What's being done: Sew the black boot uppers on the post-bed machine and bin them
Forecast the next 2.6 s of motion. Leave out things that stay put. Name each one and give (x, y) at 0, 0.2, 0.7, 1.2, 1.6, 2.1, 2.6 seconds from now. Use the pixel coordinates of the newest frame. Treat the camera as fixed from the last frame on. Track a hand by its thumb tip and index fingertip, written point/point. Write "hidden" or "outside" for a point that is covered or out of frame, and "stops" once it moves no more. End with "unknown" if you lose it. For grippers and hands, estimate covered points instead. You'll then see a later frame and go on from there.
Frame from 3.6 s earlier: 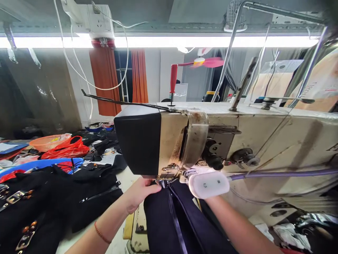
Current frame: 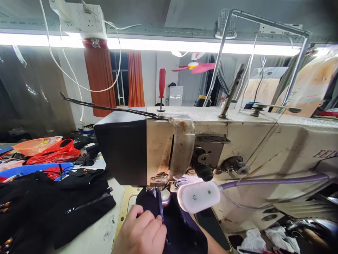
black boot upper with zipper: (173, 224) (172, 229) (169, 227) (169, 226) (168, 227) (165, 228) (162, 227)
left hand: (157, 220)/(164, 228) (156, 225)/(164, 227) (155, 224)/(162, 229) (153, 215)/(161, 217) (154, 210)/(163, 209) (151, 207)/(158, 207) (151, 201)/(157, 202)

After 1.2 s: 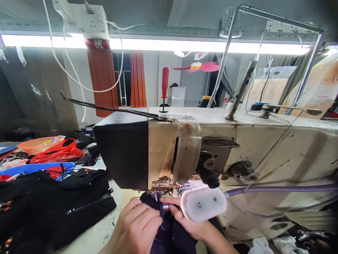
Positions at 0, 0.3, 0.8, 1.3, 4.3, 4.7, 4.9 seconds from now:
black boot upper with zipper: (170, 231) (170, 233) (166, 233) (163, 232) (160, 253) outside (144, 251)
small blue thread snips: hidden hidden hidden hidden (177, 203) outside outside
left hand: (154, 220)/(162, 222) (155, 215)/(165, 214) (152, 211)/(159, 211) (151, 204)/(158, 205) (131, 169)/(136, 165) (146, 217)/(151, 216) (150, 204)/(151, 205)
right hand: (170, 208)/(161, 201) (170, 206)/(161, 200) (169, 207)/(162, 200) (168, 201)/(162, 201) (178, 201)/(176, 198) (165, 242)/(168, 252) (167, 240)/(159, 244)

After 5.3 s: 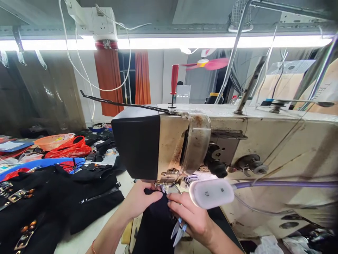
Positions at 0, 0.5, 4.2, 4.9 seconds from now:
black boot upper with zipper: (155, 224) (156, 219) (144, 240) (143, 246)
small blue thread snips: (178, 230) (176, 226) hidden (181, 199)
left hand: (161, 192)/(163, 195) (161, 193)/(165, 190) (159, 186)/(158, 179) (161, 198)/(163, 202)

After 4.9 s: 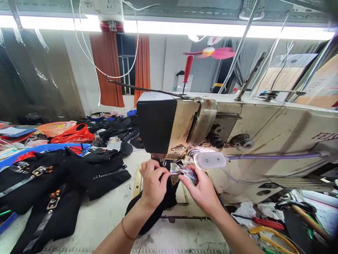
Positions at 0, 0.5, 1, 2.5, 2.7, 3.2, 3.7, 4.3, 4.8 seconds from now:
black boot upper with zipper: (156, 201) (158, 199) (157, 203) (158, 201) (158, 199) (160, 194) stops
small blue thread snips: (184, 173) (181, 174) hidden (178, 171) (192, 189) (192, 193) (192, 197) (190, 191) (187, 186)
left hand: (167, 171)/(169, 174) (165, 178)/(166, 170) (174, 179)/(178, 180) (162, 172)/(162, 169) (159, 175)/(164, 174) (176, 218)/(180, 225) (170, 190)/(173, 196) (164, 184)/(164, 193) (167, 178)/(169, 185)

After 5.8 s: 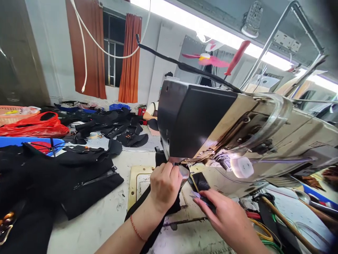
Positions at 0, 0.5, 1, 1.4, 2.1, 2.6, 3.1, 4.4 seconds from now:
small blue thread snips: (202, 200) (200, 200) (201, 200) (200, 200) (201, 198) (198, 187) (189, 177) (192, 178)
left hand: (174, 167)/(175, 176) (174, 167)/(176, 176) (175, 167)/(177, 173) (176, 167)/(177, 170) (176, 167)/(177, 172) (176, 167)/(177, 171) stops
right hand: (197, 197)/(199, 199) (195, 197)/(198, 201) (197, 198)/(200, 203) (197, 198)/(202, 204) (198, 197)/(201, 200) (193, 184)/(194, 183) (186, 171)/(180, 172) (189, 172)/(183, 170)

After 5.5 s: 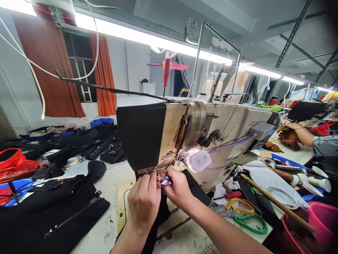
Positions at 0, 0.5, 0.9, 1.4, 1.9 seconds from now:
small blue thread snips: (166, 181) (172, 189) (182, 187) (170, 187) hidden
left hand: (154, 178)/(156, 172) (151, 177)/(155, 176) (148, 177)/(152, 175) (152, 185)/(159, 180) (168, 208)/(177, 206)
right hand: (164, 177)/(163, 181) (169, 185)/(168, 187) (175, 184)/(173, 188) (167, 182)/(163, 184) (183, 215)/(179, 219)

